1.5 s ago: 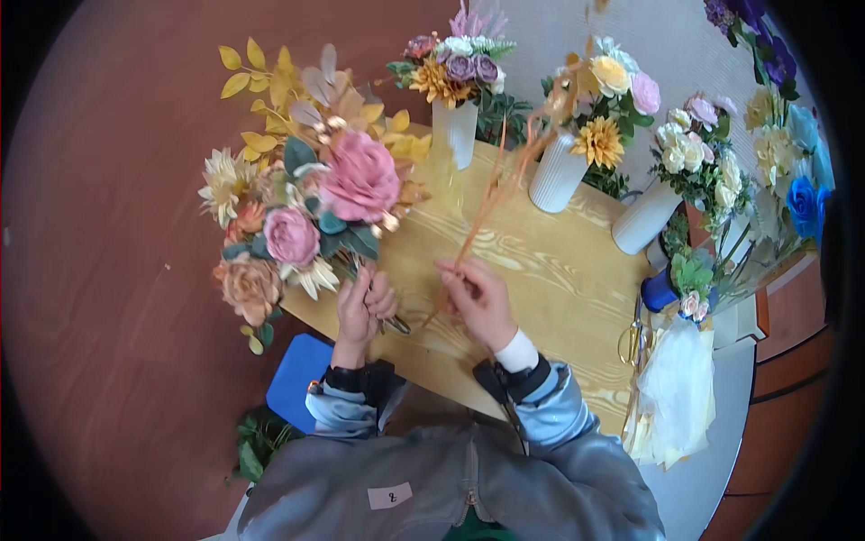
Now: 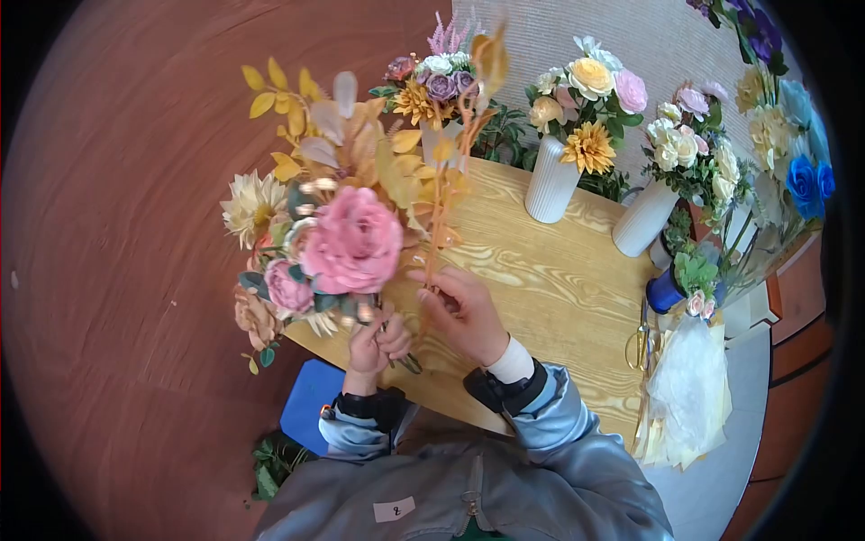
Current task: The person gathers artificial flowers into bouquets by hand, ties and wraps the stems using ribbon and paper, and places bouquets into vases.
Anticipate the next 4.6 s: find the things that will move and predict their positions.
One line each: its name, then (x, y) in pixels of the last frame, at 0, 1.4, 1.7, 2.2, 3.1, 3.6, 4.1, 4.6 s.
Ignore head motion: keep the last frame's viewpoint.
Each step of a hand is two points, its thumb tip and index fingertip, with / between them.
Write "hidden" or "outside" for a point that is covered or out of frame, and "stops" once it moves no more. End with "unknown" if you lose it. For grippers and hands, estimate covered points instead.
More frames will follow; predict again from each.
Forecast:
mixed rose and dahlia bouquet: (322, 243) (399, 254) (416, 259) (440, 262) (458, 257) (468, 251) (454, 248) (452, 243)
orange stem with long narrow leaves: (453, 176) (505, 134) (517, 124) (549, 126) hidden hidden hidden hidden
left hand: (372, 306)/(379, 322) (358, 352)/(365, 332) (352, 363)/(361, 338) (422, 371)/(436, 352) (408, 352)/(413, 331) (453, 332)/(458, 309) (446, 355)/(455, 330) (452, 330)/(459, 306)
right hand: (425, 296)/(418, 277) (439, 314)/(427, 294) (448, 330)/(441, 299) (478, 353)/(483, 319) (490, 319)/(499, 286) (500, 311)/(502, 288) (519, 315)/(514, 290) (481, 330)/(486, 301)

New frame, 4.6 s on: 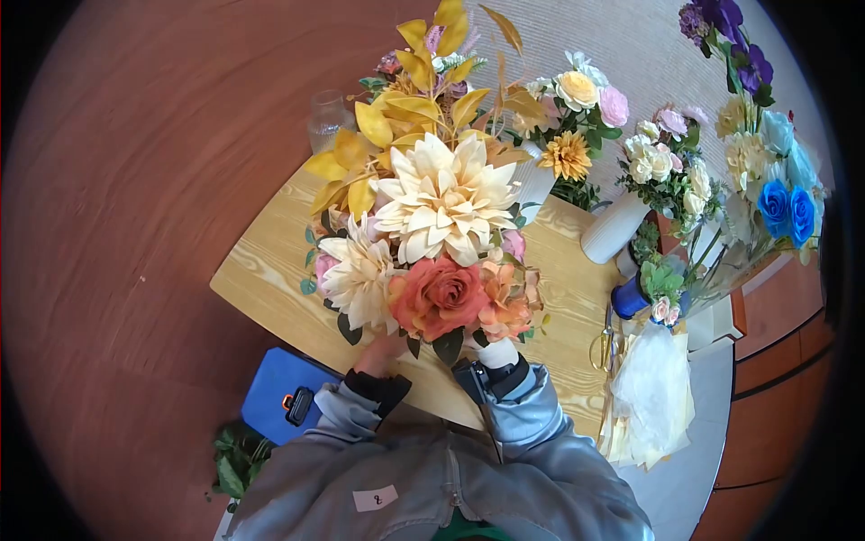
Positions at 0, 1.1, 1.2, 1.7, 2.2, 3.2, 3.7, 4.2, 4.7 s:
mixed rose and dahlia bouquet: (426, 237) (495, 249) (496, 249) (501, 254) (495, 255) (468, 255) (441, 245) (448, 253) (458, 259)
left hand: (420, 322)/(429, 299) (440, 345)/(440, 317) (444, 345)/(440, 311) (450, 324)/(433, 283) (450, 345)/(446, 317) (438, 349)/(435, 319) (421, 339)/(423, 314) (405, 324)/(419, 307) (389, 338)/(403, 318)
right hand: (449, 324)/(456, 295) (489, 320)/(490, 297) (493, 327)/(492, 304) (502, 341)/(501, 319) (498, 319)/(495, 299) (480, 314)/(474, 294) (463, 312)/(468, 290) (495, 322)/(492, 303) (440, 323)/(436, 306)

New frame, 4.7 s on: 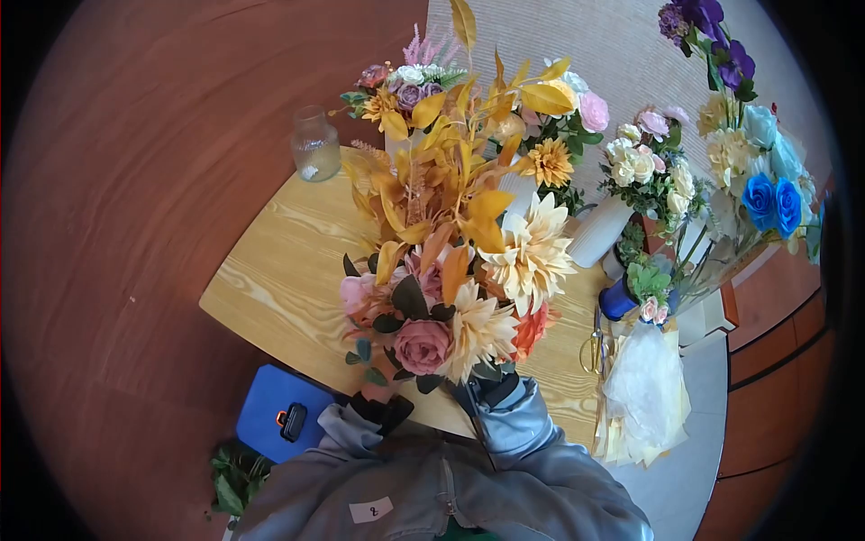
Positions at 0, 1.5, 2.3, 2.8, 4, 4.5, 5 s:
mixed rose and dahlia bouquet: (443, 270) (395, 274) (380, 285) (376, 277) (381, 280) (357, 268) (356, 261)
orange stem with long narrow leaves: hidden (527, 164) (501, 156) (485, 154) (510, 156) (493, 163) (472, 184)
left hand: (378, 352)/(391, 331) (340, 374)/(353, 348) (318, 385)/(331, 357) (309, 385)/(322, 358) (295, 371)/(312, 342) (372, 331)/(374, 334) (385, 310)/(402, 338)
right hand: (429, 335)/(424, 318) (439, 336)/(436, 318) (414, 343)/(403, 336) (403, 349)/(404, 335) (414, 318)/(410, 309) (402, 321)/(395, 290) (404, 299)/(401, 287)

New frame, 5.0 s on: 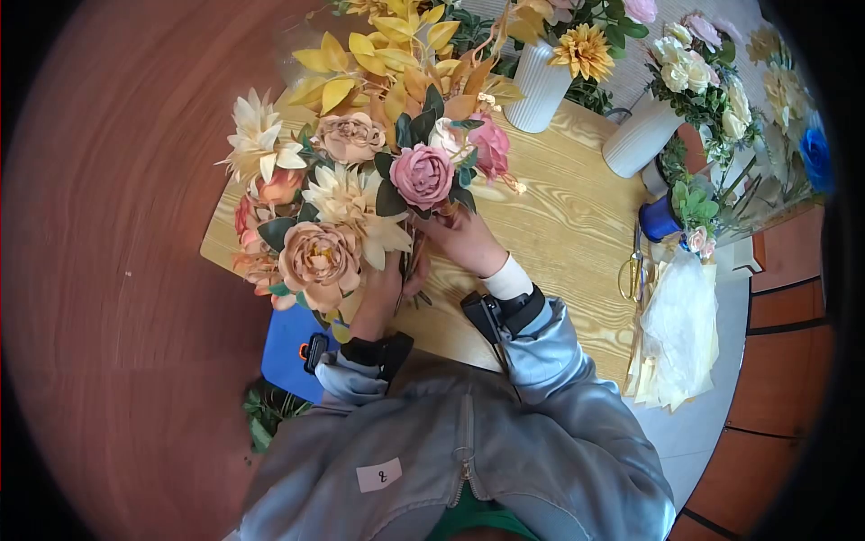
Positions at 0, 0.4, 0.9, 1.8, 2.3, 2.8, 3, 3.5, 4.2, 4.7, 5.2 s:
mixed rose and dahlia bouquet: (354, 176) (349, 172) (316, 186) (275, 188) (291, 181) (293, 176) (292, 177) (290, 177) (310, 187) (359, 235) (343, 229)
orange stem with long narrow leaves: (493, 68) (483, 66) (480, 112) (474, 182) (482, 176) (482, 176) (482, 176) hidden hidden hidden hidden
yellow-orange leafy branch: hidden hidden (432, 91) (441, 171) (449, 174) (453, 175) (458, 171) (471, 133) (539, 91) (509, 53) (562, 70)
left hand: (395, 232)/(417, 263) (387, 237)/(404, 239) (359, 229)/(370, 250) (321, 220)/(337, 235) (334, 217)/(351, 236) (334, 217)/(352, 237) (338, 218)/(356, 238) (341, 219)/(362, 237) (362, 243)/(382, 268) (356, 244)/(373, 263) (363, 253)/(368, 261)
right hand: (415, 219)/(410, 203) (418, 218)/(411, 202) (445, 204)/(440, 201) (475, 227)/(478, 241) (468, 234)/(481, 227) (488, 232)/(498, 238) (496, 232)/(505, 239) (489, 232)/(492, 245) (483, 223)/(481, 227) (465, 226)/(443, 211) (472, 228)/(468, 207)

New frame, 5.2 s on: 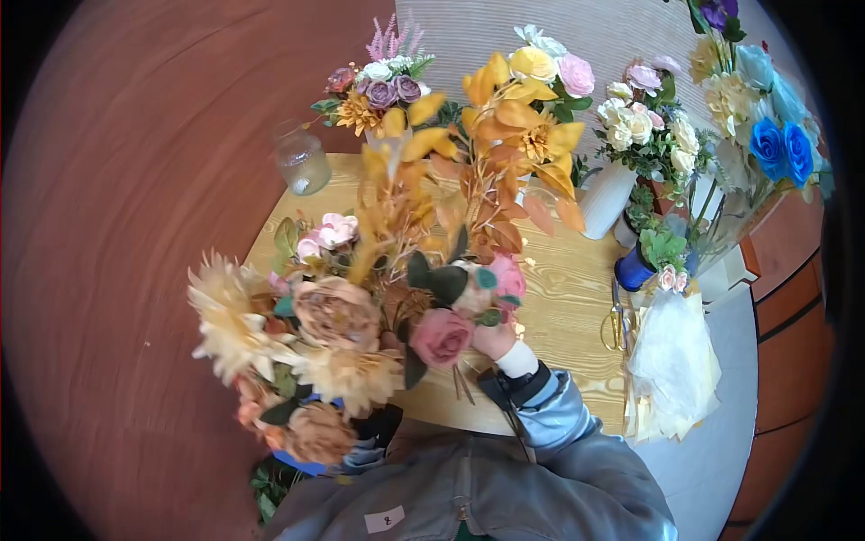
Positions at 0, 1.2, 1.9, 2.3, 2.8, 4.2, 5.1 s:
mixed rose and dahlia bouquet: (345, 318) (327, 285) (346, 313) (381, 313) (388, 308) (310, 283) (322, 284)
yellow-orange leafy branch: (514, 162) (459, 247) (510, 154) (499, 145) (486, 134) (370, 154) (400, 163)
left hand: (363, 339)/(369, 345) (375, 322)/(384, 337) (391, 342)/(389, 345) (377, 346)/(378, 349) (364, 319)/(370, 326) (361, 305)/(383, 319) (370, 306)/(383, 320)
right hand: (452, 310)/(447, 293) (467, 324)/(469, 327) (455, 301)/(450, 277) (440, 314)/(434, 306) (440, 305)/(431, 299) (380, 300)/(378, 288) (394, 286)/(398, 278)

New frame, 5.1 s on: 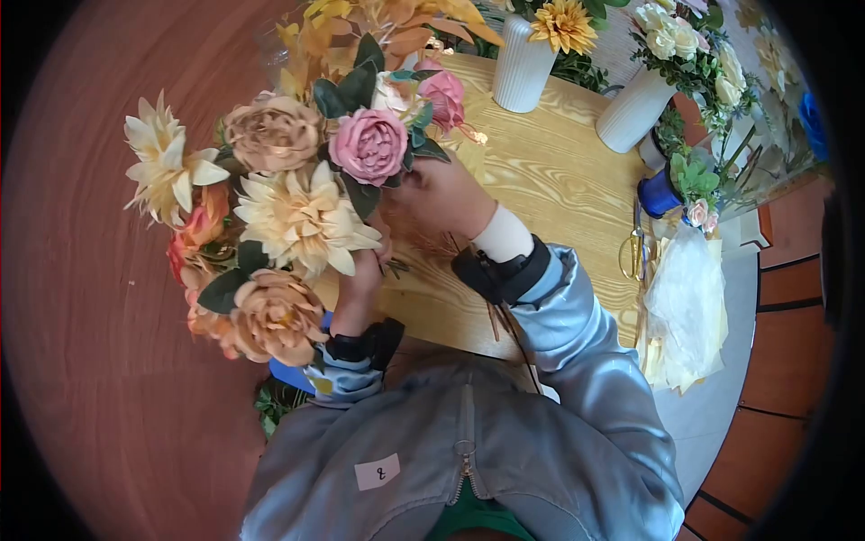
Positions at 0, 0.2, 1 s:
mixed rose and dahlia bouquet: (297, 183) (267, 186) (264, 186)
left hand: (356, 206)/(372, 223) (330, 200)/(347, 221) (319, 198)/(338, 217)
right hand: (385, 181)/(390, 171) (441, 198)/(445, 198) (460, 220)/(462, 224)

